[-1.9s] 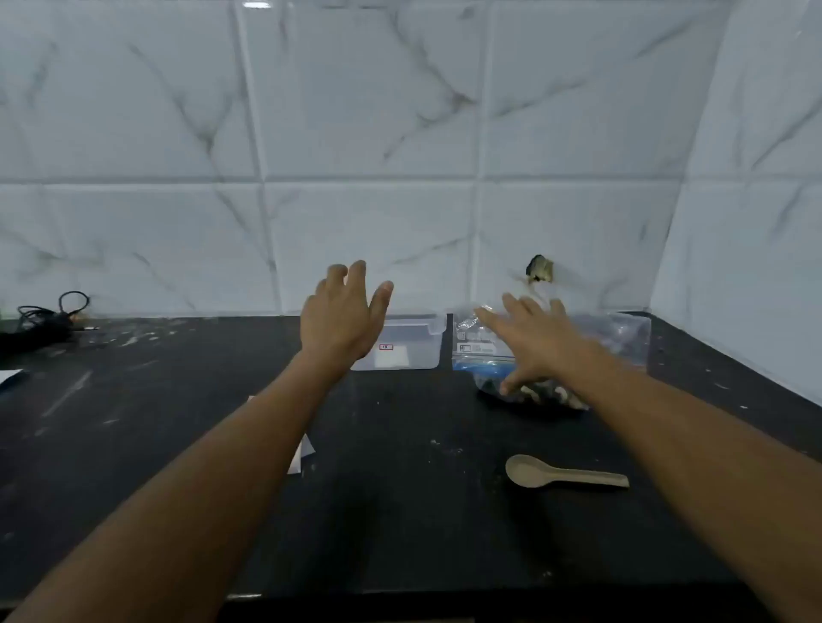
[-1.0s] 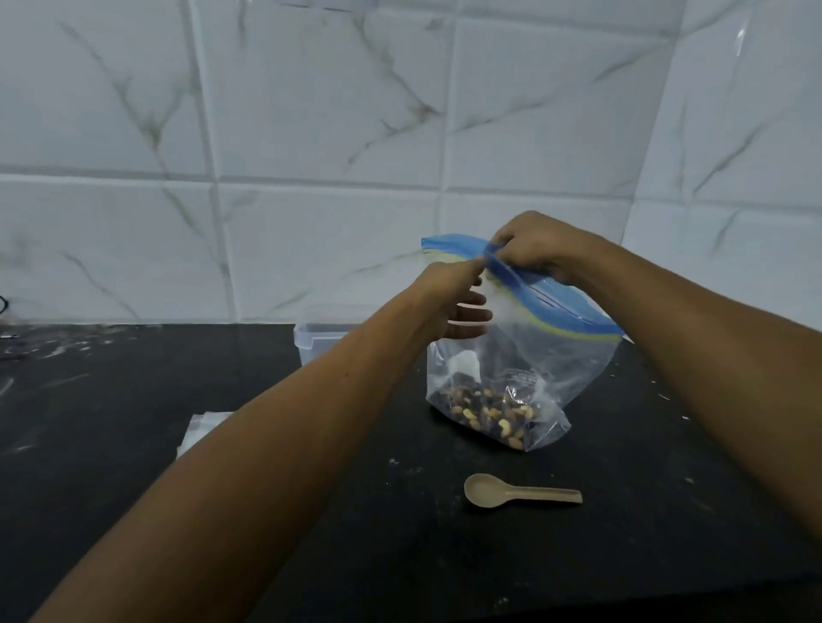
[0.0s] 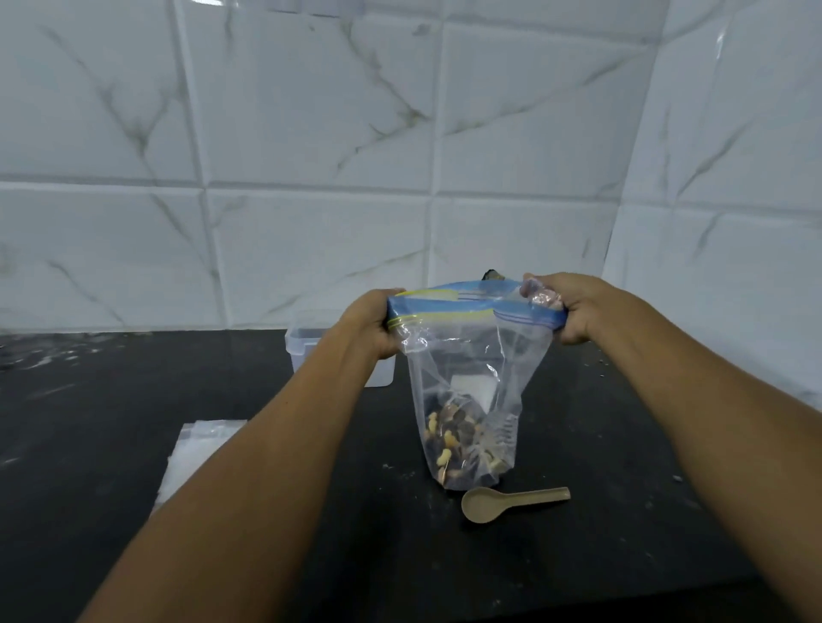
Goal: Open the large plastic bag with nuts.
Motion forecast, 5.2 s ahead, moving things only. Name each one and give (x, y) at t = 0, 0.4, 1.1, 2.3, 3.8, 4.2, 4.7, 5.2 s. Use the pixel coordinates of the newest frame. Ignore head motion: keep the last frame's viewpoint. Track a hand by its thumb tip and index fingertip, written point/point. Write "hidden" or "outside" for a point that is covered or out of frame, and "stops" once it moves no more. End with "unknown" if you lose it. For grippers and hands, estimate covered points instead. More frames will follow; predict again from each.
large blue-zip plastic bag of nuts: (471, 383) (466, 388) (462, 375) (444, 380) (452, 399) (443, 400) (432, 391) (423, 393)
left hand: (409, 300)/(422, 302) (430, 283)/(440, 296) (388, 314)/(402, 318) (395, 313)/(398, 314) (406, 424)/(397, 421) (386, 340)/(382, 362) (376, 343)/(379, 330) (359, 328)/(357, 342)
right hand: (514, 286)/(519, 293) (488, 298)/(483, 308) (524, 308)/(513, 297) (520, 336)/(515, 339) (462, 301)/(474, 320) (466, 306)/(471, 312) (471, 294)/(517, 303) (471, 363)/(464, 355)

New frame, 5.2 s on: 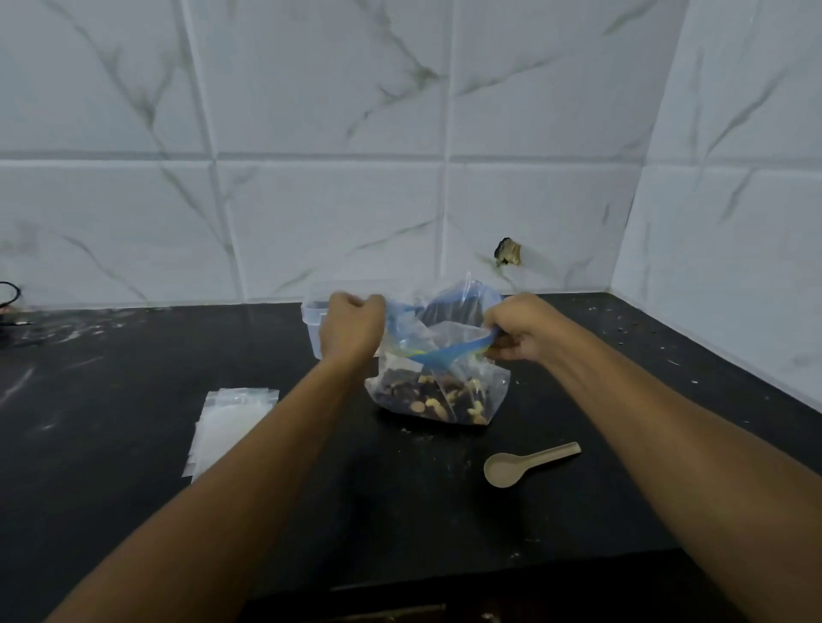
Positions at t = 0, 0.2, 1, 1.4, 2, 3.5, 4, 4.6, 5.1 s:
large blue-zip plastic bag of nuts: (439, 360) (436, 358) (459, 381) (470, 389) (461, 373) (480, 382) (476, 389) (461, 404) (471, 408)
left hand: (374, 296)/(373, 311) (410, 288)/(385, 318) (395, 284)/(382, 289) (434, 392)/(458, 335) (400, 316)/(384, 298) (465, 424)/(442, 421) (452, 408)/(457, 386) (448, 376)/(451, 360) (435, 420)/(438, 385)
right hand: (487, 330)/(480, 322) (486, 338)/(478, 323) (461, 312)/(461, 324) (451, 342)/(447, 339) (487, 313)/(484, 320) (466, 304)/(475, 315) (493, 400)/(481, 387) (473, 360)/(456, 359) (492, 432)/(456, 369)

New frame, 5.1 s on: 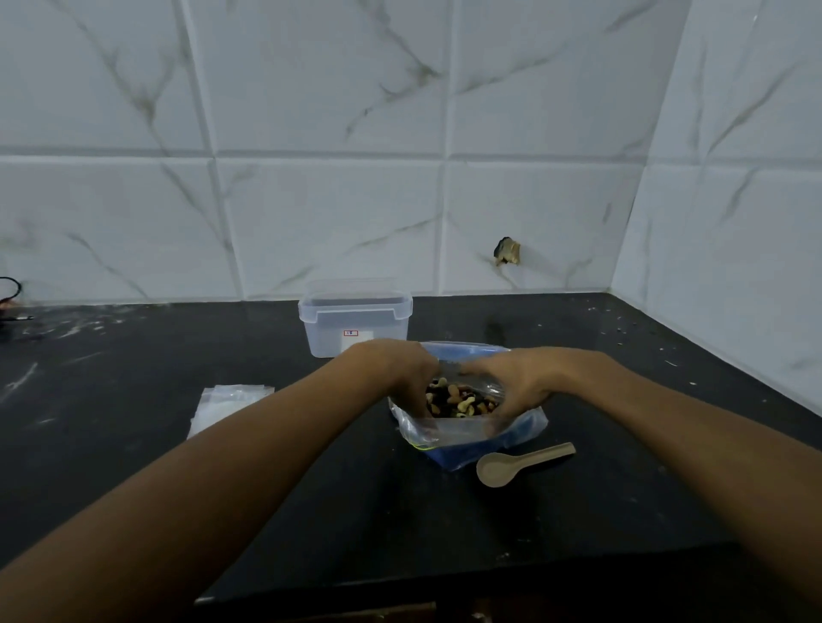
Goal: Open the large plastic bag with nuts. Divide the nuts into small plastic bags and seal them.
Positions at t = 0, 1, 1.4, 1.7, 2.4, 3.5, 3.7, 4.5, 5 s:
small clear zip bag: hidden hidden (229, 429) (231, 431) (214, 430) (341, 373) (339, 386) (363, 350) (356, 371)
left hand: (429, 418)/(434, 384) (383, 316)/(381, 319) (213, 398)/(197, 403) (224, 436)/(199, 424) (211, 398)/(197, 406) (335, 345)/(341, 363) (334, 353)/(335, 371) (407, 371)/(368, 314) (388, 389)/(366, 336)
right hand: (486, 432)/(452, 368) (489, 348)/(489, 344) (338, 353)/(343, 366) (246, 424)/(256, 410) (246, 403)/(247, 400) (339, 360)/(344, 364) (362, 365)/(358, 373) (393, 347)/(391, 347) (529, 426)/(523, 423)

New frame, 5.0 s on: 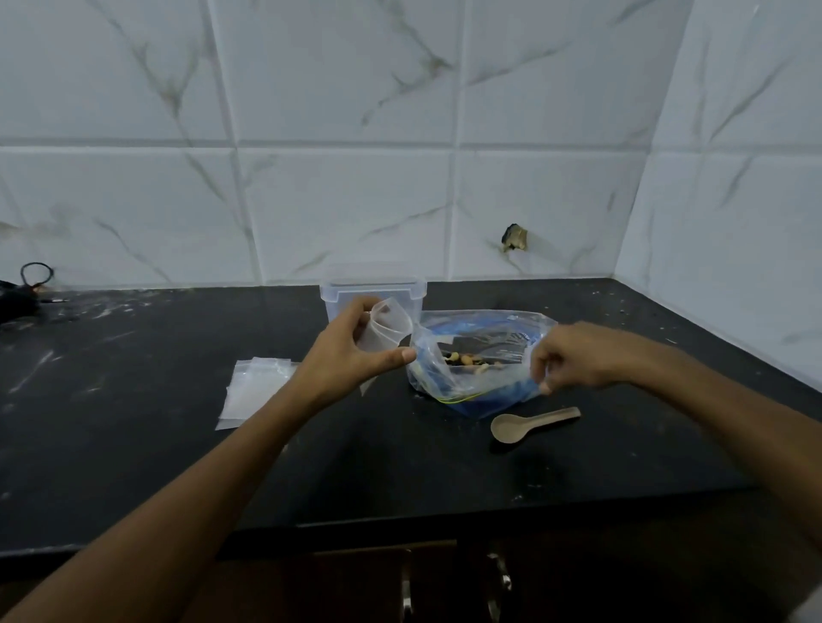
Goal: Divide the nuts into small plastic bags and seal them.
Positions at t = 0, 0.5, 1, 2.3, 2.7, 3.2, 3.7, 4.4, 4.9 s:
wooden spoon: (530, 423) (530, 416) (498, 347) (502, 306) (466, 308) (485, 288) (491, 349) (483, 347) (480, 299)
small clear zip bag: (384, 337) (390, 340) (414, 366) (416, 344) (428, 341) (415, 343) (421, 372) (419, 371) (424, 360)
left hand: (415, 351)/(391, 307) (419, 356)/(401, 314) (439, 380)/(428, 335) (452, 342)/(420, 316) (470, 341)/(434, 319) (451, 335)/(416, 320) (451, 355)/(425, 335) (446, 354)/(424, 335) (460, 349)/(430, 328)
right hand: (540, 388)/(533, 387) (555, 428)/(565, 427) (521, 334)/(512, 323) (525, 305)/(513, 311) (477, 295)/(471, 304) (506, 266)/(499, 276) (508, 331)/(499, 338) (508, 342)/(497, 350) (506, 289)/(496, 297)

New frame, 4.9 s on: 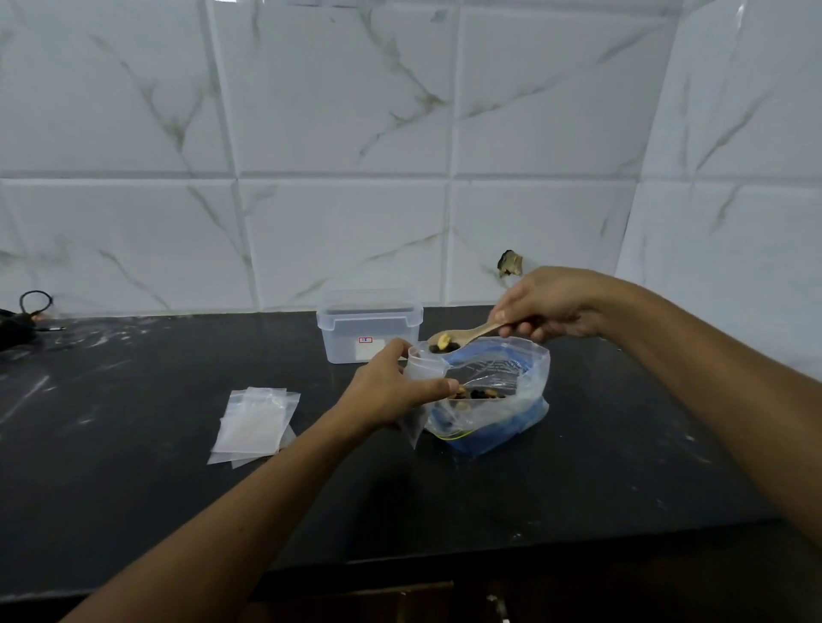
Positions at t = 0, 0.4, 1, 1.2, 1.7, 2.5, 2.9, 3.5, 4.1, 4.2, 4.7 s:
wooden spoon: (473, 334) (417, 346) (486, 385) (479, 391) (485, 380) (445, 351) (494, 336) (481, 363) (465, 399) stops
small clear zip bag: (419, 392) (418, 381) (424, 404) (429, 403) (422, 396) (437, 380) (407, 382) (393, 360) (314, 397) (314, 405) (309, 404)
left hand: (455, 381)/(426, 359) (453, 363)/(422, 350) (445, 389)/(425, 367) (445, 391)/(427, 369) (440, 384)/(420, 364) (468, 380)/(433, 364) (441, 368)/(408, 355) (438, 360)/(399, 347) (345, 337)/(348, 351) (345, 338)/(348, 352) (354, 338)/(357, 345)
right hand: (500, 320)/(491, 328) (442, 344)/(424, 339) (504, 362)/(493, 367) (494, 378)/(486, 387) (509, 371)/(499, 377) (453, 333)/(449, 342) (518, 306)/(513, 318) (394, 355)/(416, 369) (377, 345)/(375, 345) (375, 340)/(375, 344) (359, 341)/(360, 348)

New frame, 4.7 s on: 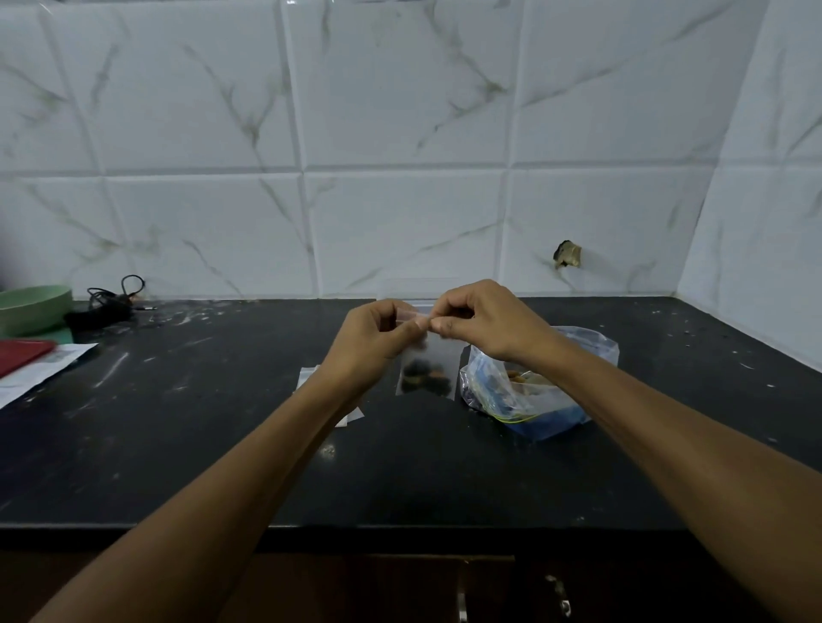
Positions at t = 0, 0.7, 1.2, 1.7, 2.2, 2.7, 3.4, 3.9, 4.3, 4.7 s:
small clear zip bag: (428, 360) (419, 366) (397, 366) (392, 365) (384, 374) (408, 375) stops
small clear zip bag: hidden hidden hidden (319, 392) (319, 392) (315, 392) (408, 355) (523, 335) (539, 336) (522, 315)
left hand: (424, 319)/(425, 327) (402, 329)/(406, 342) (385, 335)/(390, 343) (381, 358)/(389, 362) (327, 366)/(305, 380) (308, 382)/(299, 389) (403, 336)/(405, 345) (518, 305)/(515, 332) (562, 344)/(513, 284) (549, 331)/(517, 288)
right hand: (428, 323)/(428, 330) (437, 332)/(439, 336) (424, 337)/(419, 340) (409, 387)/(399, 385) (407, 394)/(396, 383) (417, 374)/(414, 385) (431, 313)/(427, 325) (524, 320)/(527, 321) (551, 319)/(551, 318) (531, 293)/(533, 310)

